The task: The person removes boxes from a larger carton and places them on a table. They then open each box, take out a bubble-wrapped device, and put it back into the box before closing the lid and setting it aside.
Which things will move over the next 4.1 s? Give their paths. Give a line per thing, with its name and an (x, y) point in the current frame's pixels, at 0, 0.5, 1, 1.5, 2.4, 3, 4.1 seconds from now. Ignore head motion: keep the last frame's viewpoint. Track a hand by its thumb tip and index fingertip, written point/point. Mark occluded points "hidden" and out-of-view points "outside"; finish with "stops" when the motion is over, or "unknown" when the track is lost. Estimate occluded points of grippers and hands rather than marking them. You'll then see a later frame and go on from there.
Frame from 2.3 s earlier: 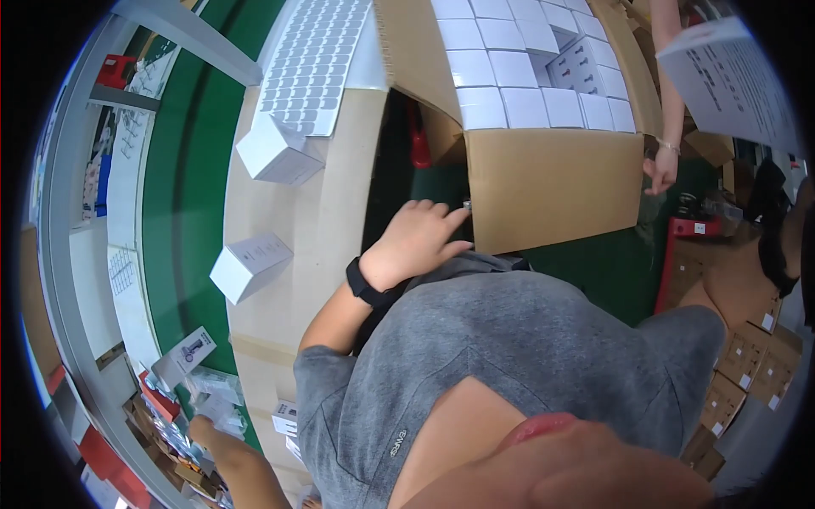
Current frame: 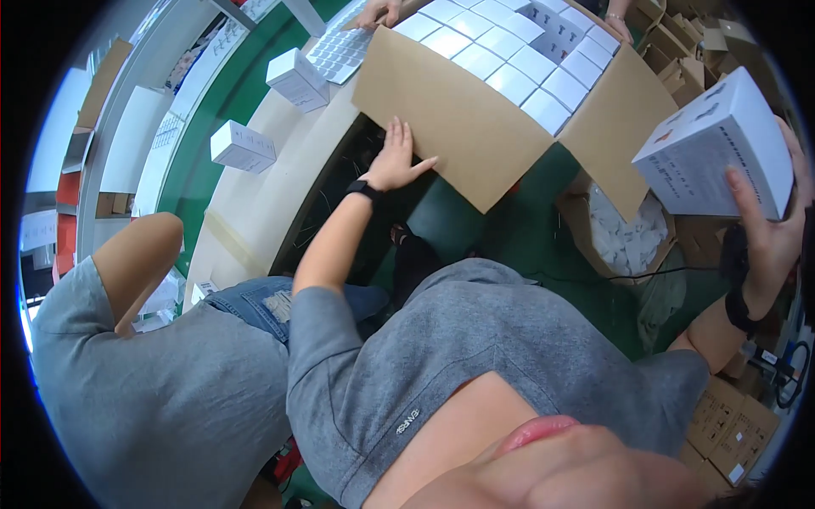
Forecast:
white product box: hidden (416, 5) (286, 4) (296, 44) (279, 45) stops
white product box: (298, 80) (298, 80) (298, 80) (302, 82) (260, 124) (281, 116) (267, 117)
left hand: (434, 163)/(409, 124) (463, 178)/(445, 144) (390, 147)/(408, 147) (317, 83)/(272, 77) (275, 130)/(237, 131) (297, 131)/(267, 118) (277, 120)/(272, 115)

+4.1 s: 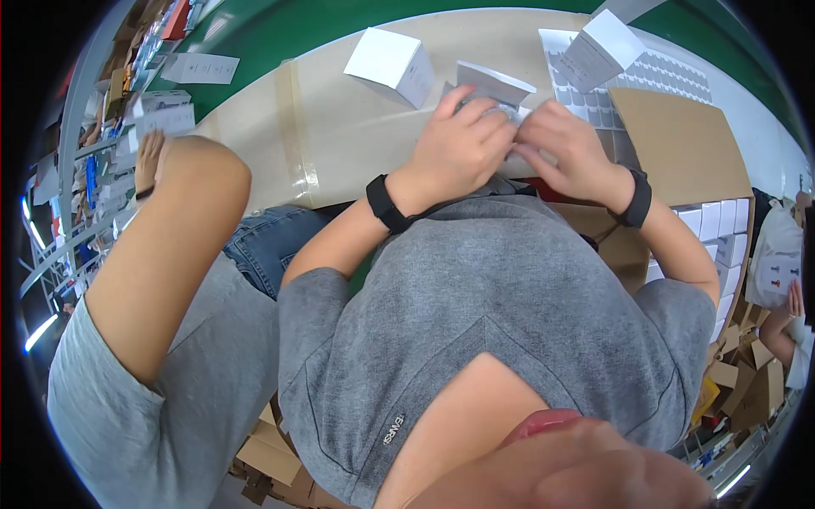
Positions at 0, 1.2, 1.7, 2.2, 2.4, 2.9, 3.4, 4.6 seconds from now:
white product box: (494, 108) (483, 101) (462, 97) outside outside outside stops
white product box: (390, 67) (390, 67) (390, 67) (390, 67) (390, 67) (444, 54) (475, 56) (500, 58)
bubble-wrapped light blue device: hidden (464, 114) (419, 95) outside outside hidden hidden hidden
left hand: (501, 133)/(503, 118) (461, 137)/(461, 102) (433, 122)/(414, 75) (427, 50)/outside (458, 92)/(385, 50) (479, 79)/(468, 15) (480, 80)/(456, 29) (496, 71)/(484, 46)
right hand: (533, 150)/(526, 139) (518, 103)/(502, 77) (499, 92)/(497, 19) outside outside (491, 52)/(472, 22) (508, 54)/(493, 27) (524, 44)/(520, 22)

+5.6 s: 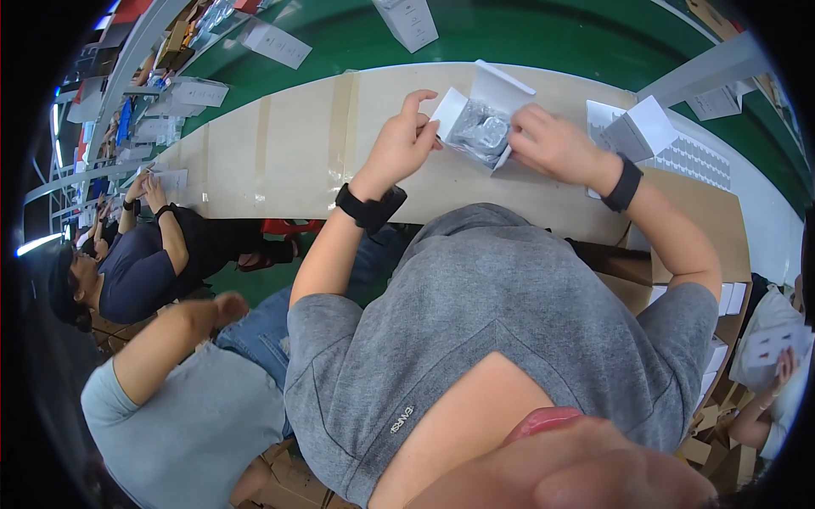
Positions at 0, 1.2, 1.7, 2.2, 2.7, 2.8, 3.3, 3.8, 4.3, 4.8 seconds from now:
white product box: (637, 131) (637, 131) (637, 131) (637, 131) (637, 131) (637, 131) (637, 131) (616, 130) (532, 146) (530, 160)
white product box: (480, 123) (516, 135) (525, 113) (492, 107) (469, 43) (435, 20) (356, 39) stops
bubble-wrapped light blue device: (484, 131) (501, 134) (510, 112) (438, 134) (459, 79) (448, 36) hidden hidden hidden hidden
left hand: (440, 124)/(439, 102) (493, 145)/(482, 133) (502, 128)/(502, 115) (458, 153)/(445, 117) (448, 88)/(439, 56) (426, 60)/(410, 33) (453, 105)/(448, 89) (569, 168)/(578, 104) (534, 187)/(537, 102) (542, 194)/(551, 117)
right hand: (528, 158)/(521, 145) (527, 156)/(521, 150) (528, 142)/(523, 133) (493, 190)/(495, 157) (473, 108)/(472, 44) (452, 75)/(453, 23) (476, 86)/(465, 55) (630, 156)/(648, 108) (575, 173)/(558, 117) (582, 168)/(559, 117)

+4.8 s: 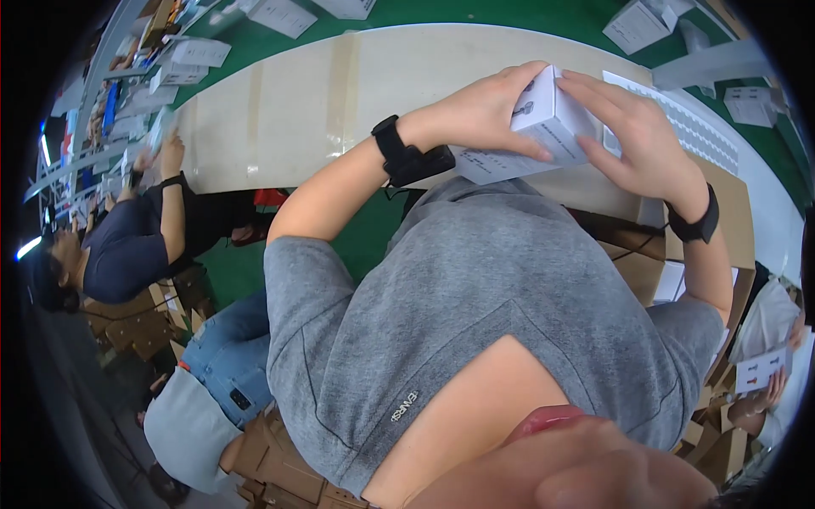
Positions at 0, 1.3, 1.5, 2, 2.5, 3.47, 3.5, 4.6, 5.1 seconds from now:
white product box: (535, 127) (553, 73) (553, 73) (553, 73) (553, 73) (553, 73) (553, 73) (523, 130) (437, 126)
left hand: (546, 164)/(554, 78) outside outside outside (562, 164)/(574, 121) (553, 148)/(569, 118) (542, 144)/(551, 110) (536, 145)/(533, 82) (486, 149)/(500, 85)
right hand: (592, 136)/(566, 79) (428, 138)/(420, 99) (437, 119)/(422, 84) (443, 93)/(434, 64) outside (503, 101)/(493, 84) (513, 97)/(505, 76) (561, 114)/(540, 76) (512, 129)/(492, 87)

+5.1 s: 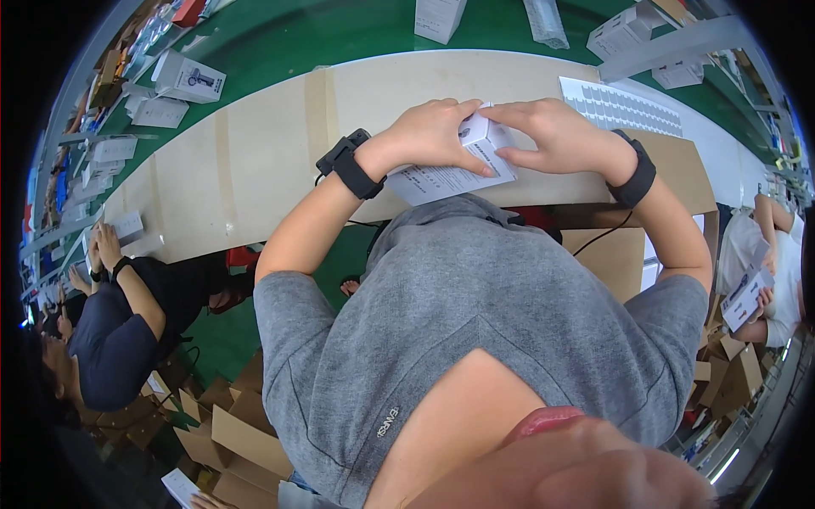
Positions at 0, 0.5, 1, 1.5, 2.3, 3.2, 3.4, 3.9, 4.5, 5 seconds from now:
white product box: (463, 158) (461, 130) (462, 102) (477, 102) (475, 64) (503, 67) (488, 80) (493, 75) (462, 64) (431, 40)
bubble-wrapped light blue device: hidden hidden hidden hidden hidden hidden (477, 87) (489, 80) (417, 81) (397, 51)
left hand: (485, 174)/(482, 109) (497, 155)/(485, 102) (489, 142)/(479, 91) (482, 149)/(495, 96) (461, 87)/(458, 60) (475, 93)/(486, 76) (467, 97)/(472, 87) (467, 97)/(476, 80) (425, 100)/(424, 73) (401, 66)/(390, 43)
right hand: (511, 152)/(486, 113) (513, 145)/(495, 110) (508, 126)/(484, 98) (532, 131)/(513, 112) (484, 120)/(464, 98) (494, 115)/(488, 99) (506, 119)/(498, 104) (504, 116)/(498, 102) (481, 135)/(470, 88) (437, 116)/(446, 37)

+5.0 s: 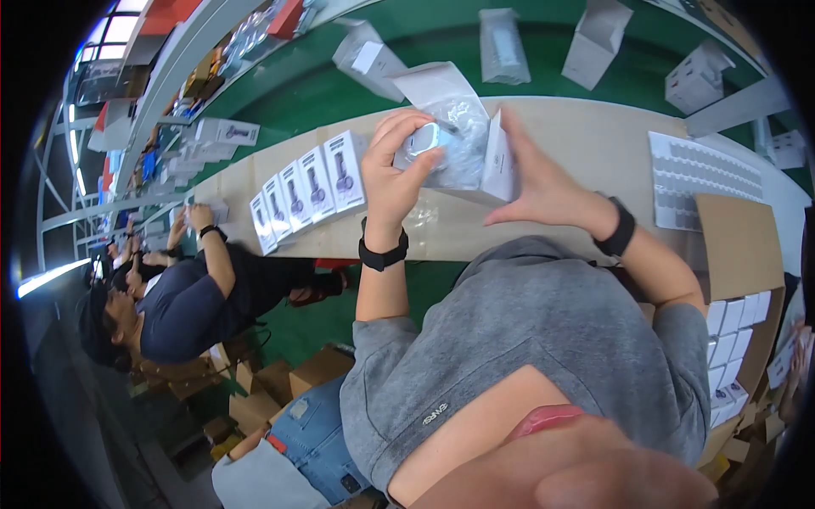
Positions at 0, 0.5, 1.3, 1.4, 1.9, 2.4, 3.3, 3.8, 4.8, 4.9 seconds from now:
white product box: (456, 143) (426, 44) (550, 62) stops
white product box: hidden hidden (754, 347) (754, 347) (732, 319) (739, 320) (563, 133) (527, 130) (531, 195) (526, 212)
white product box: hidden hidden hidden hidden hidden hidden (728, 321) (756, 351) (592, 129) (592, 129)
bubble-wrapped light blue device: (436, 137) (428, 35) hidden hidden hidden hidden hidden hidden hidden hidden
left hand: (440, 156)/(429, 127) outside unknown
right hand: (485, 207)/(491, 114) (436, 70)/(455, 31) unknown

